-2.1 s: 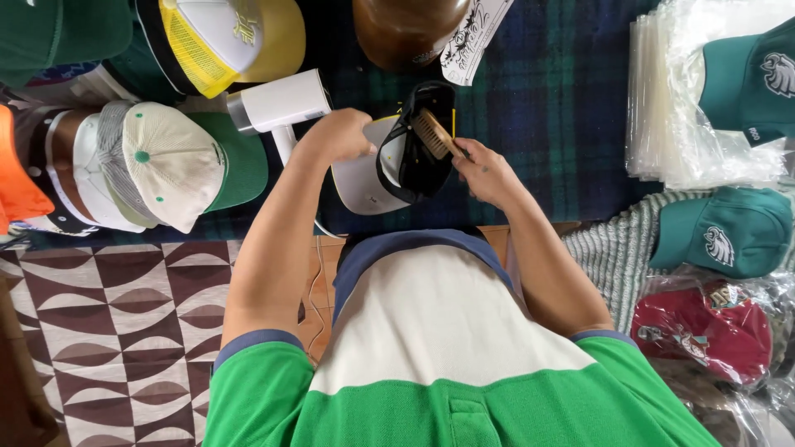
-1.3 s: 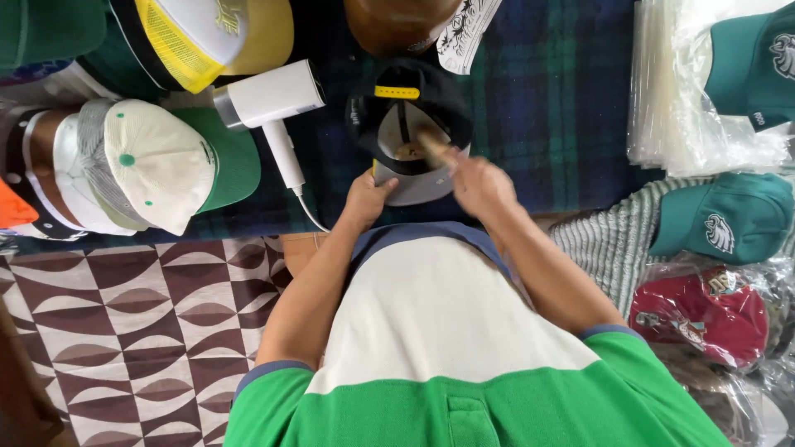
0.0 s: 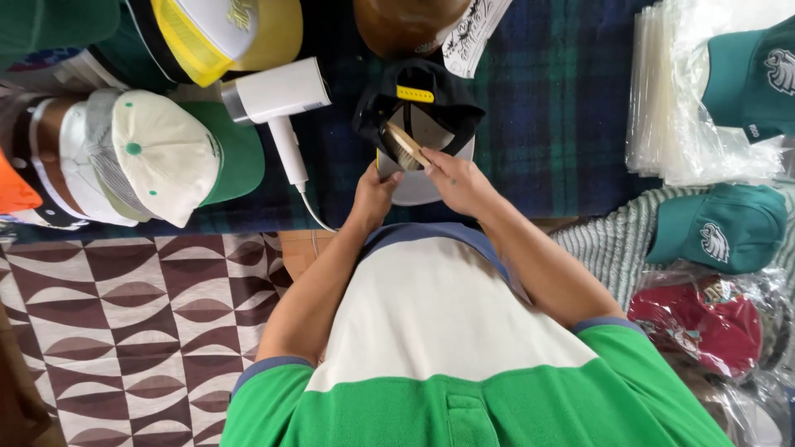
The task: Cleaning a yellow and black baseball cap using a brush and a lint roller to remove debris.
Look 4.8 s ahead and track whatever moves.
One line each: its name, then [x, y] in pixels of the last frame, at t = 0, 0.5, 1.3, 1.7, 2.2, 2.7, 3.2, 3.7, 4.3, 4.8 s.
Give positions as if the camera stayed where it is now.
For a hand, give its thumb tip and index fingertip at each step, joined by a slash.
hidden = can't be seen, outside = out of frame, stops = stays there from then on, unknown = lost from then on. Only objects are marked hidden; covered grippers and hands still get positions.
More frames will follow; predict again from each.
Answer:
black and yellow baseball cap: [416, 127] [418, 134] [410, 134] [423, 130] [394, 137] [416, 128] [399, 119] [411, 120] [369, 94] [412, 100]
wooden bristle brush: [407, 147] [401, 148] [438, 137] [418, 138] [449, 148] [460, 135] [428, 151] [417, 139] [503, 111] [507, 32]
left hand: [404, 171]/[392, 157] [402, 176]/[387, 160] [385, 169]/[380, 163] [392, 163]/[385, 157] [366, 137]/[360, 128] [361, 126]/[335, 99] [373, 139]/[366, 129] [384, 135]/[375, 126] [346, 97]/[335, 87] [390, 81]/[383, 64]
right hand: [428, 166]/[422, 149] [422, 170]/[419, 153] [450, 158]/[447, 139] [432, 161]/[428, 145] [465, 166]/[461, 147] [469, 160]/[470, 145] [448, 172]/[446, 159] [428, 167]/[424, 147] [500, 148]/[512, 137] [462, 86]/[483, 86]

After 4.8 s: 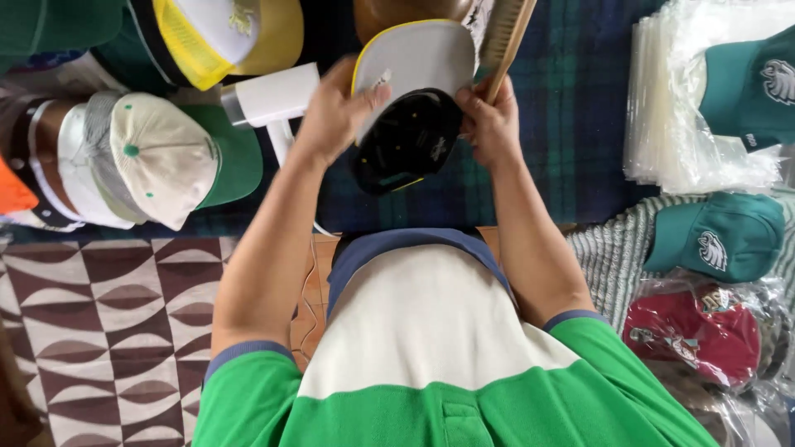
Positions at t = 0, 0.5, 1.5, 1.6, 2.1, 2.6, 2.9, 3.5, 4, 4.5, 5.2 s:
black and yellow baseball cap: [411, 106] [428, 103] [432, 112] [436, 105] [423, 135] [440, 144] [436, 146] [441, 144] [420, 148] [427, 138] [409, 123]
wooden bristle brush: [507, 40] [418, 133] [404, 168] [428, 148] [511, 108] [388, 162] [389, 156] [407, 131] [434, 99] [429, 100] [457, 138]
left hand: [390, 87]/[382, 70] [410, 77]/[415, 83] [413, 87]/[415, 83] [411, 84]/[414, 78] [381, 146]/[366, 127] [392, 175]/[382, 157] [387, 178]/[374, 165] [391, 182]/[373, 167] [387, 176]/[375, 155] [389, 171]/[380, 149] [350, 149]/[357, 141]
right hand: [461, 93]/[482, 93] [442, 157]/[434, 134] [431, 183]/[420, 164] [447, 169]/[445, 145] [519, 148]/[521, 135] [412, 180]/[411, 173] [415, 178]/[418, 165] [426, 165]/[430, 151] [455, 130]/[455, 121] [446, 133]/[454, 110] [469, 173]/[466, 174]

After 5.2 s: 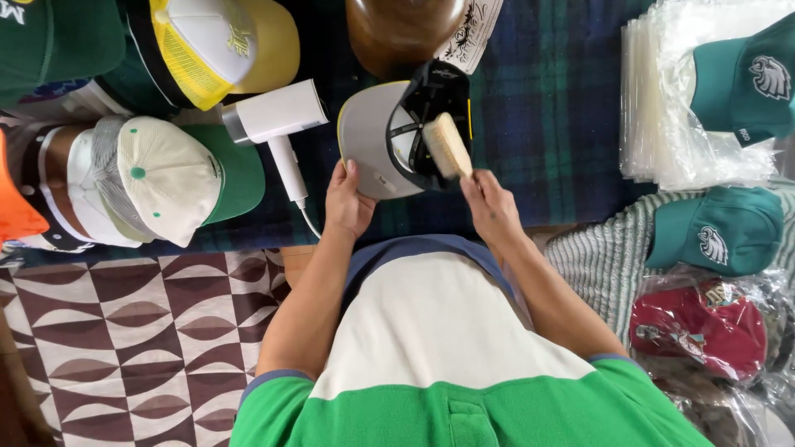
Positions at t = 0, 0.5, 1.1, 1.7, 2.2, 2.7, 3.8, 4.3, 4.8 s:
black and yellow baseball cap: [405, 133] [366, 137] [412, 124] [405, 140] stops
wooden bristle brush: [451, 149] [498, 163] [511, 147] stops
white printed cardboard cap insert: [473, 34] [473, 34] [473, 34] [473, 34] [473, 34] [497, 7] [402, 144] [409, 126] [405, 127]
left hand: [349, 162]/[355, 153] [308, 157]/[309, 150] [362, 178]/[357, 179] [370, 170]/[353, 172] [366, 170]/[354, 175] [368, 173]/[354, 180] [354, 174]/[345, 149] [370, 157]/[374, 136] [358, 150]/[361, 150]
right hand: [465, 180]/[463, 181] [504, 193]/[508, 184] [488, 120]/[485, 102] [454, 109]/[450, 96] [490, 63]/[489, 70] [510, 46]/[513, 40] [463, 165]/[475, 136] [447, 143]/[449, 118] [452, 131]/[455, 131]

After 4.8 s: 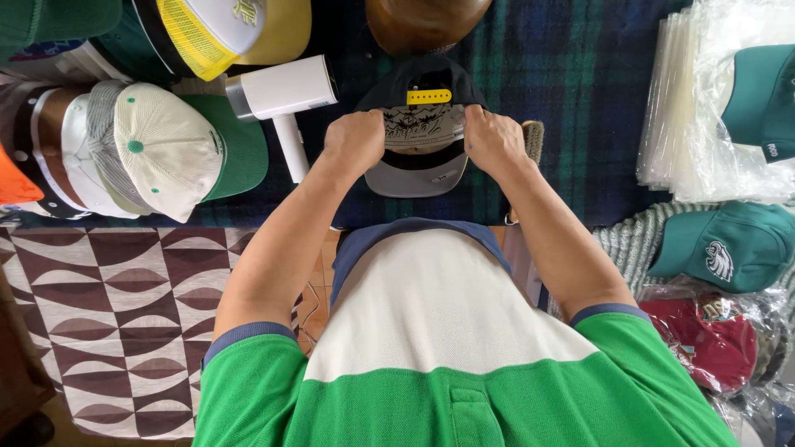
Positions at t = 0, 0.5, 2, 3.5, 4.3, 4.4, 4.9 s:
white printed cardboard cap insert: [422, 127] [419, 125] [429, 124] [443, 131] [439, 135] [442, 135] [445, 134]
left hand: [369, 135]/[371, 134] [381, 123]/[372, 116] [377, 132]/[380, 113] [413, 130]/[410, 134] [440, 129]/[432, 113] [442, 132]/[431, 115] [428, 121]/[426, 111]
right hand: [469, 122]/[472, 122] [472, 128]/[472, 128] [383, 155]/[385, 149] [476, 148]/[487, 136] [472, 141]/[471, 131] [473, 148]/[472, 138] [466, 154]/[474, 145]

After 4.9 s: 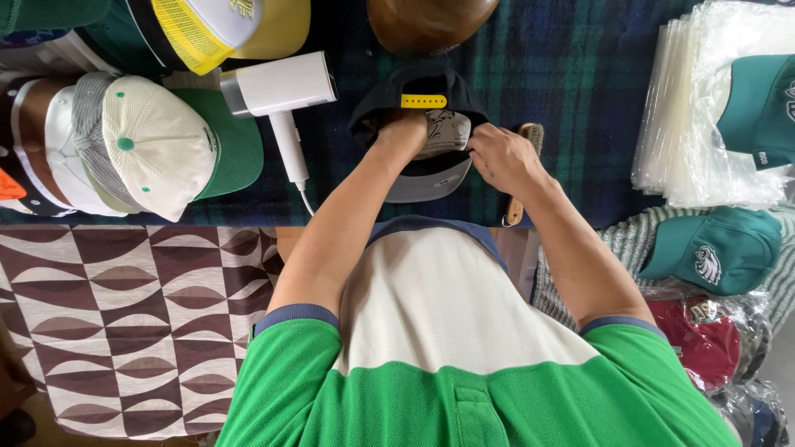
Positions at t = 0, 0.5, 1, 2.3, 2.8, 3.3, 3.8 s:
white printed cardboard cap insert: [443, 133] [444, 135] [442, 136] [415, 132] [426, 129] [435, 130] [438, 124]
left hand: [424, 117]/[422, 107] [437, 127]/[426, 117] [447, 140]/[427, 130] [413, 172]/[389, 141] [401, 171]/[391, 141] [404, 153]/[410, 125] [420, 175]/[444, 137]
right hand: [463, 152]/[471, 143] [465, 152]/[472, 149] [458, 152]/[468, 145] [444, 139]/[445, 142] [451, 135]/[457, 123] [476, 139]/[466, 117] [467, 137]/[468, 123]

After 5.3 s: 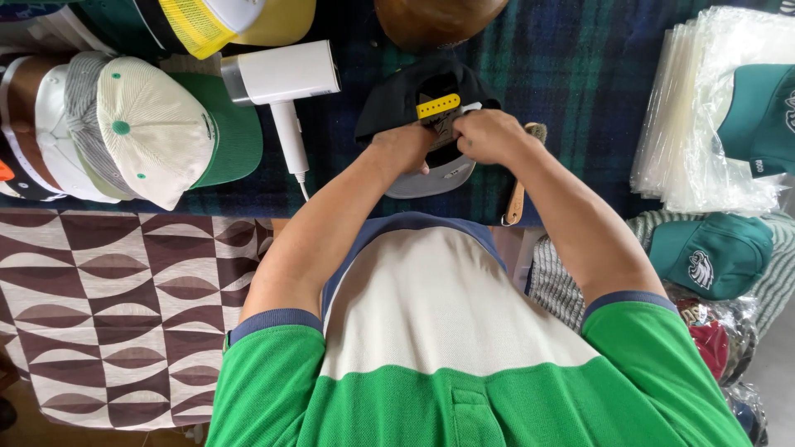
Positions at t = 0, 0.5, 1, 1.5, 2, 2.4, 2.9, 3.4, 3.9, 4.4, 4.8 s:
black and yellow baseball cap: [425, 123] [421, 123] [417, 128] [418, 124] [420, 125] [420, 126] [418, 124] [423, 125] [431, 130] [447, 137] [458, 134]
white printed cardboard cap insert: [443, 129] [417, 137] [414, 142] [416, 135] [419, 138] [420, 140] [436, 133] [422, 135] [424, 139] [459, 101] [464, 133]
left hand: [438, 177]/[422, 137] [395, 142]/[392, 152] [385, 148]/[387, 160] [407, 147]/[401, 155] [417, 178]/[398, 148] [423, 183]/[402, 138] [421, 156]/[410, 153] [372, 141]/[352, 121] [386, 136]/[374, 128] [426, 207]/[420, 178] [422, 101]/[448, 66]
right hand: [461, 140]/[464, 142] [411, 165]/[427, 144] [421, 169]/[441, 156] [427, 153]/[441, 154] [424, 178]/[440, 152] [423, 177]/[444, 155] [505, 129]/[487, 120] [469, 132]/[468, 120] [452, 132]/[459, 122] [461, 109]/[456, 101] [486, 125]/[470, 75]

